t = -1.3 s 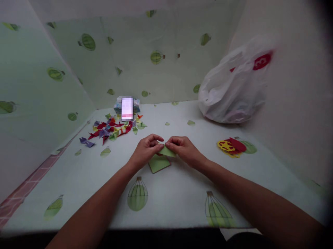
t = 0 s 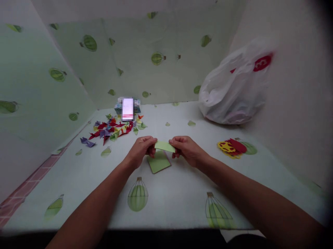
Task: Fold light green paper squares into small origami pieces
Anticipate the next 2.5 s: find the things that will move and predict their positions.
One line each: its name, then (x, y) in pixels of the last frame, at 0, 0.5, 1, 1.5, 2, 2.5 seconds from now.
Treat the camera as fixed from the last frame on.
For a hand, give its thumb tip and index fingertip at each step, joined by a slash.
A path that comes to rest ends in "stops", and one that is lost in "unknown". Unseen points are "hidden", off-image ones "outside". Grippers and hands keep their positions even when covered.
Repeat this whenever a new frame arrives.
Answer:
light green folded paper: (165, 147) (162, 138) (162, 139) (164, 143) (160, 147) (162, 147)
left hand: (158, 138)/(154, 146) (162, 141)/(160, 144) (160, 141)/(158, 146) (165, 146)/(158, 150) (163, 142)/(157, 144) (160, 137)/(160, 143)
right hand: (167, 141)/(174, 148) (167, 139)/(167, 150) (167, 143)/(171, 149) (170, 137)/(172, 144) (163, 148)/(168, 151) (168, 144)/(170, 147)

